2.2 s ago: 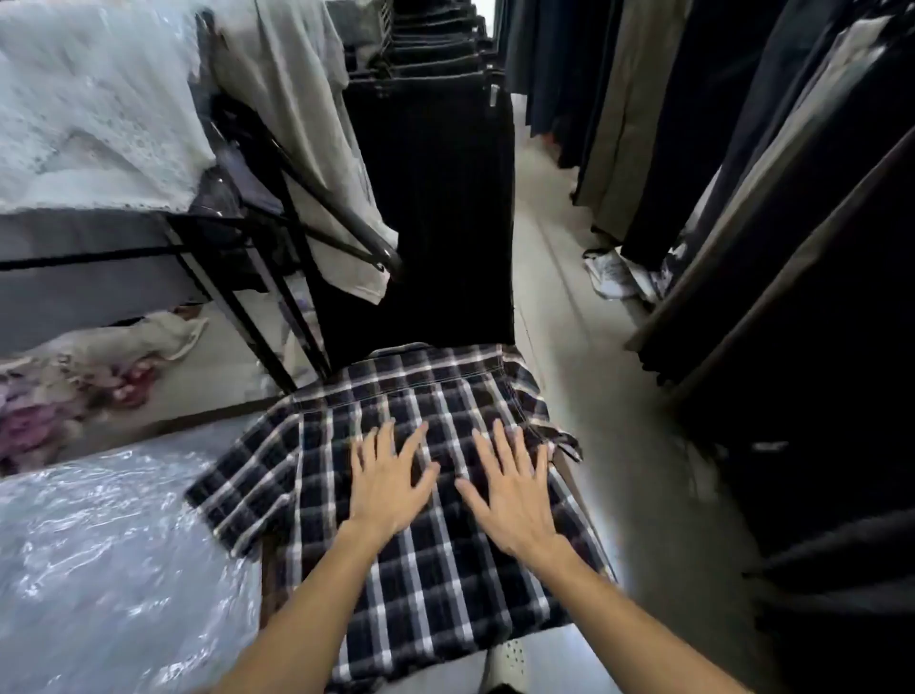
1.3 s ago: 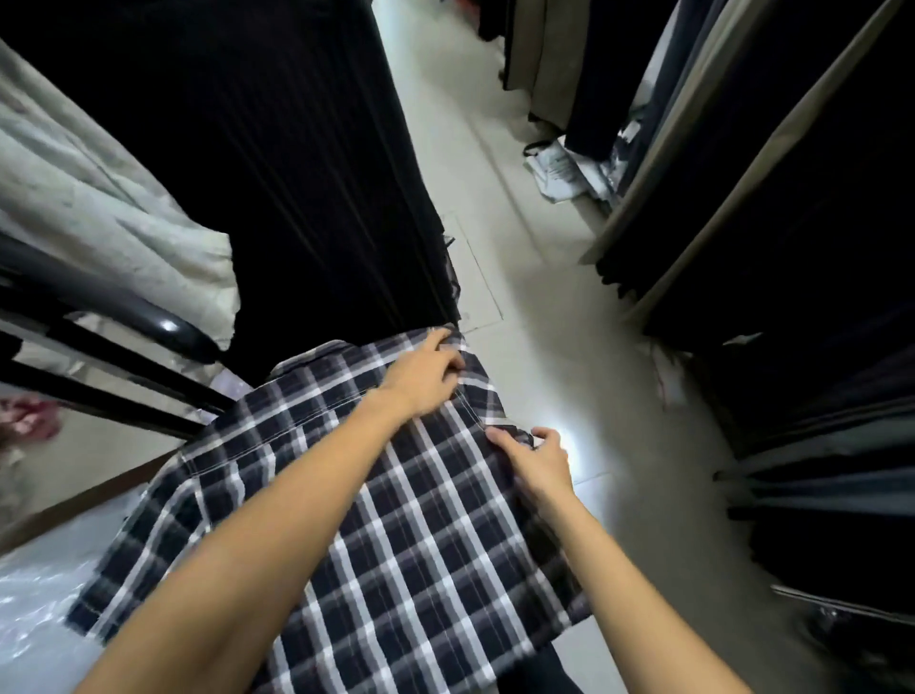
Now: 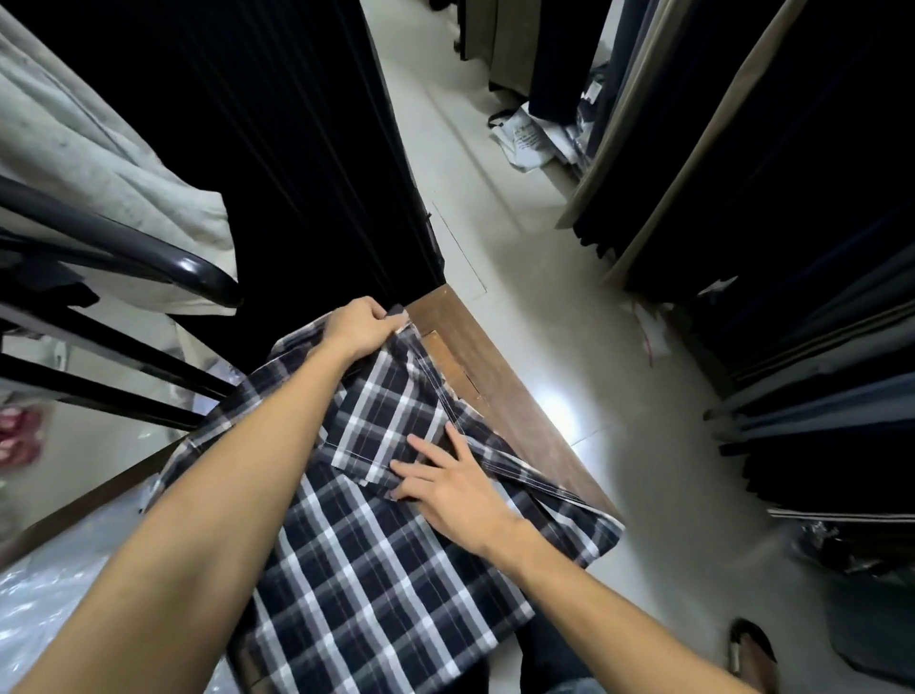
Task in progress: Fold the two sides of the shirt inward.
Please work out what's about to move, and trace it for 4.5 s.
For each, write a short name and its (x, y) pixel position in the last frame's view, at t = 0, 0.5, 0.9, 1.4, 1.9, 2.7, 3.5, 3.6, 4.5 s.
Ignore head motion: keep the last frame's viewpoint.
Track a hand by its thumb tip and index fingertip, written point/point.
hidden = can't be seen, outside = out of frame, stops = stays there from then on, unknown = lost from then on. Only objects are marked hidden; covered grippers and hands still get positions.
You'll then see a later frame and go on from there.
dark plaid short-sleeved shirt: (369, 509) (373, 497) (378, 500) (386, 506) (379, 517) (376, 548) (369, 533) (363, 535) (370, 552)
left hand: (409, 315)/(389, 321) (394, 315)/(388, 301) (400, 312)/(391, 268) (398, 323)/(401, 291) (474, 403)/(452, 370) (476, 410)/(447, 369) (470, 434)/(451, 393) (465, 432)/(445, 391) (407, 505)/(426, 468)
right hand: (418, 499)/(399, 494) (412, 505)/(393, 476) (481, 458)/(485, 417) (509, 466)/(501, 438) (529, 487)/(538, 473) (581, 579)/(567, 548) (585, 657)/(572, 630) (595, 668)/(572, 629) (555, 683)/(538, 625)

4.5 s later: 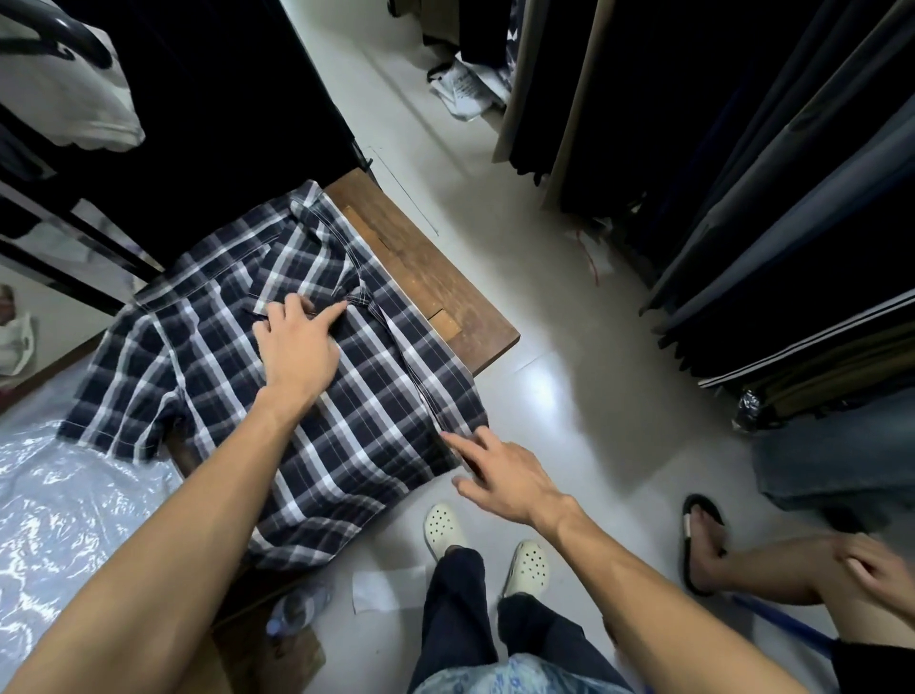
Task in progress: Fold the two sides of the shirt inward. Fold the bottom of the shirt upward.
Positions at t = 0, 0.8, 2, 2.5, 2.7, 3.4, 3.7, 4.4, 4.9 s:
dark plaid short-sleeved shirt: (293, 369) (305, 376) (297, 378) (289, 371) (291, 369) (296, 341) (299, 341) (283, 363) (289, 365)
left hand: (322, 329)/(339, 302) (393, 309)/(380, 319) (266, 305)/(260, 304) (255, 296)/(254, 305) (254, 284)/(248, 291) (305, 202)/(300, 215) (310, 198)/(305, 202) (159, 318)/(150, 301) (109, 374)/(92, 396)
right hand: (463, 461)/(450, 424) (460, 448)/(474, 431) (453, 388)/(467, 389) (432, 345)/(440, 354) (420, 328)/(427, 336) (354, 272)/(371, 271) (346, 241)/(361, 248) (279, 280)/(276, 254) (157, 334)/(190, 333)

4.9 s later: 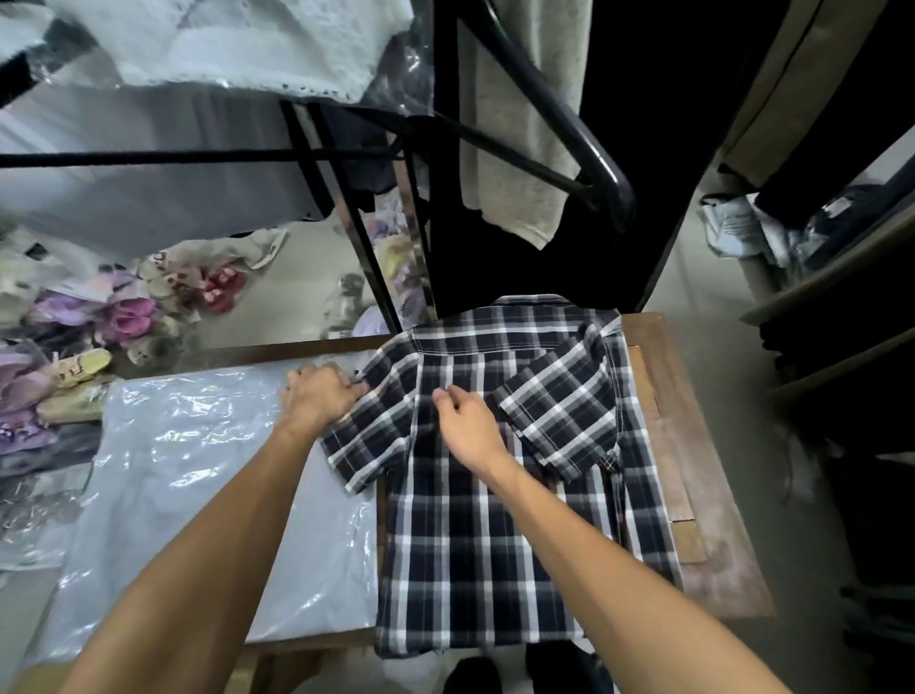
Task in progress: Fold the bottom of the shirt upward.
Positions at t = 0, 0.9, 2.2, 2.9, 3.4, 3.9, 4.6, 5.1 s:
dark plaid short-sleeved shirt: (512, 472) (530, 477) (530, 478) (536, 485) (543, 488) (547, 494) (548, 505) (550, 509)
left hand: (372, 384)/(347, 390) (450, 322)/(470, 321) (474, 421)/(467, 378) (490, 453)/(467, 376) (493, 450)/(466, 379) (495, 473)/(471, 411) (506, 471)/(471, 411) (487, 545)/(487, 483)
right hand: (438, 389)/(448, 389) (525, 385)/(515, 394) (566, 405)/(578, 409) (440, 498)/(471, 492) (448, 536)/(453, 560) (455, 581)/(460, 564) (478, 690)/(464, 669) outside

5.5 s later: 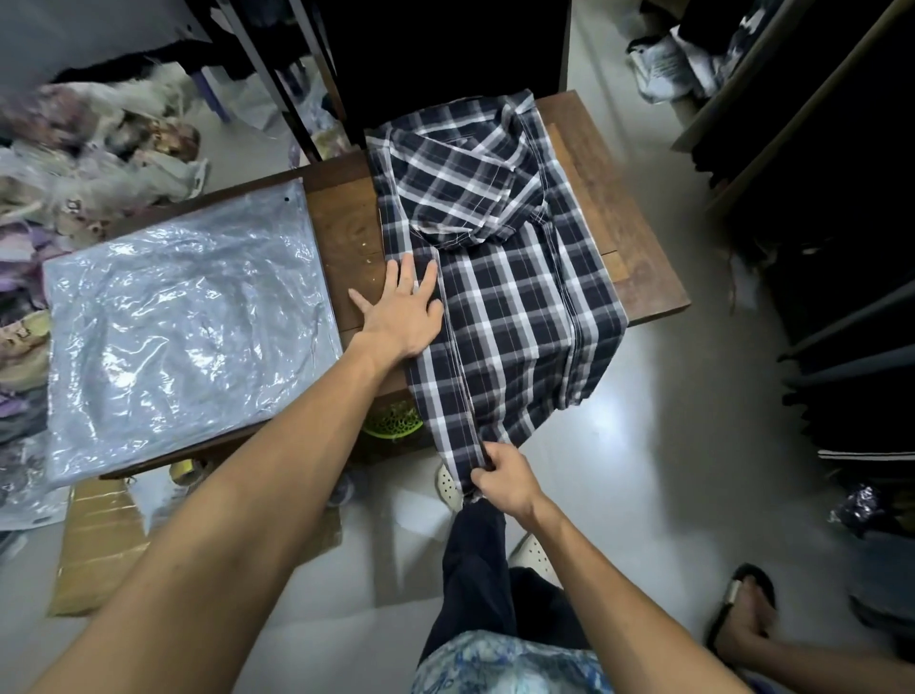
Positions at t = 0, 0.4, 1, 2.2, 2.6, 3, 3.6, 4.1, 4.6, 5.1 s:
dark plaid short-sleeved shirt: (489, 272) (492, 269) (488, 269) (505, 313) (498, 257) (495, 232) (486, 235) (489, 235) (501, 243) (497, 244)
left hand: (435, 300)/(431, 266) (439, 398)/(456, 383) (448, 407)/(420, 407) (417, 465)/(456, 449) (406, 335)/(426, 321) (400, 205)/(414, 224) (426, 288)/(413, 310) (436, 322)/(436, 321) (438, 351)/(424, 357) (429, 321)/(428, 339)
right hand: (483, 478)/(465, 475) (499, 442)/(493, 426) (580, 370)/(607, 352) (694, 420)/(645, 406) (647, 302)/(636, 295) (583, 180)/(585, 214) (591, 266)/(589, 271) (607, 264)/(613, 261) (615, 258)/(630, 246) (610, 231)/(606, 247)

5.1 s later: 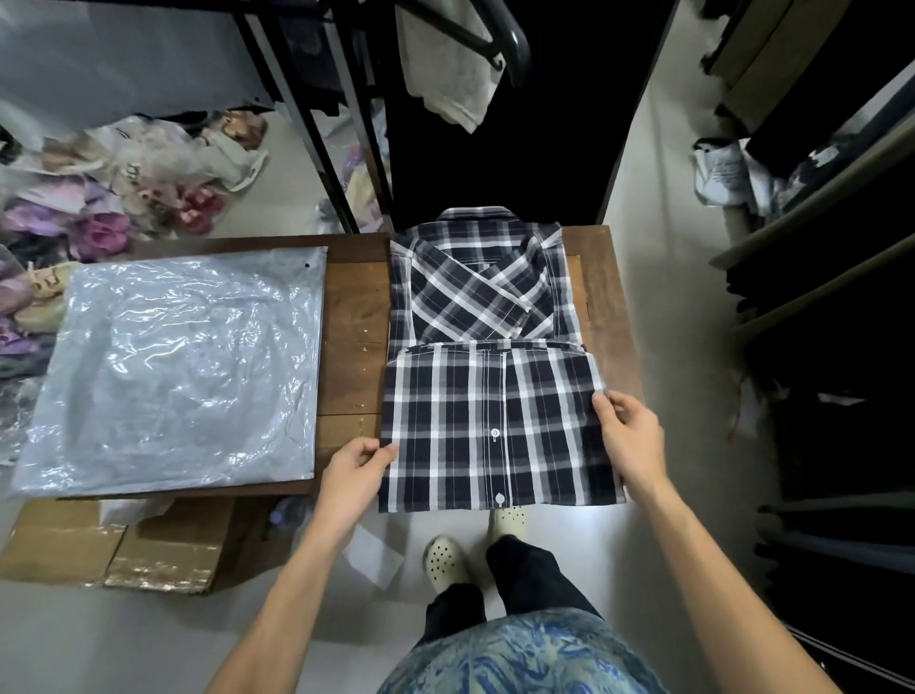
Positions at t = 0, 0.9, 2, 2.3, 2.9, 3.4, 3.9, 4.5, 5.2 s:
dark plaid short-sleeved shirt: (492, 365) (489, 364) (489, 364) (485, 378) (485, 396) (489, 355) (480, 379) (491, 363) (494, 359)
left hand: (399, 441)/(397, 451) (489, 437)/(487, 399) (431, 491)/(486, 441) (410, 492)/(484, 467) (383, 447)/(368, 457) (415, 294)/(410, 279) (412, 358)/(402, 317) (418, 338)/(411, 301) (481, 364)/(483, 330)
right hand: (599, 393)/(592, 404) (504, 425)/(512, 391) (528, 511)/(501, 441) (556, 495)/(500, 460) (613, 445)/(598, 436) (585, 292)/(574, 298) (574, 368)/(569, 378) (592, 349)/(588, 368) (493, 361)/(498, 328)

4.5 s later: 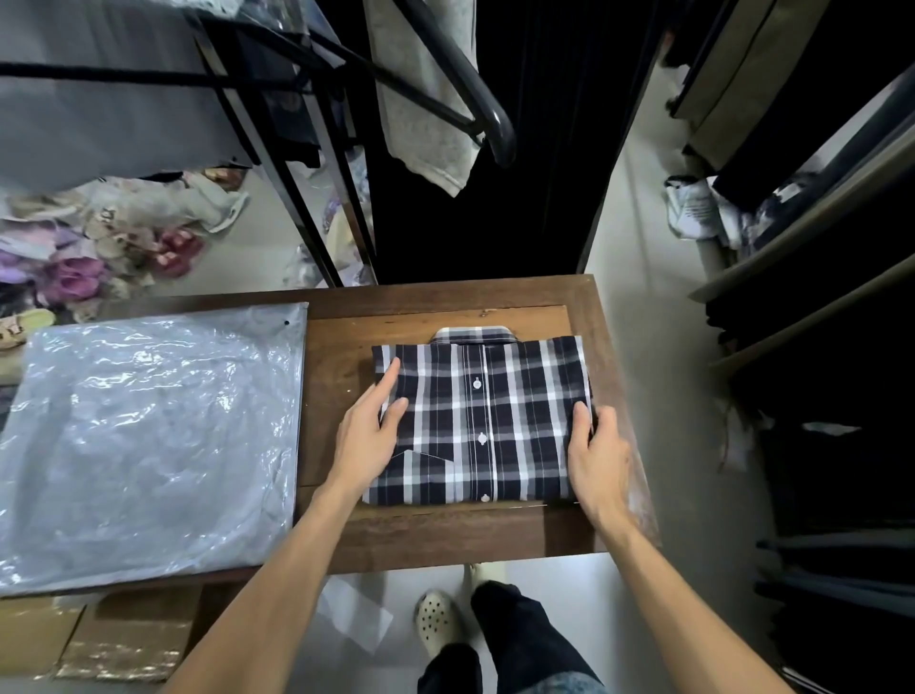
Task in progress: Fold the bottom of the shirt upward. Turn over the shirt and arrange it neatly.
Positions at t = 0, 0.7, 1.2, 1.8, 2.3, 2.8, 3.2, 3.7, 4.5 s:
dark plaid short-sleeved shirt: (480, 419) (484, 413) (484, 413) (484, 413) (474, 415) (455, 420) (534, 380) (558, 348) (454, 416)
left hand: (404, 400)/(396, 361) (471, 426)/(472, 389) (453, 407)/(435, 373) (455, 371)/(438, 341) (558, 380)/(595, 379) (537, 378)/(554, 380) (603, 295)/(614, 307) (459, 304)/(503, 302) (365, 360)/(391, 362)
right hand: (585, 407)/(581, 425) (483, 422)/(487, 386) (522, 412)/(546, 383) (511, 371)/(525, 341) (572, 413)/(589, 401) (537, 434)/(544, 445) (641, 375)/(640, 372) (507, 392)/(504, 362) (557, 391)/(562, 382)

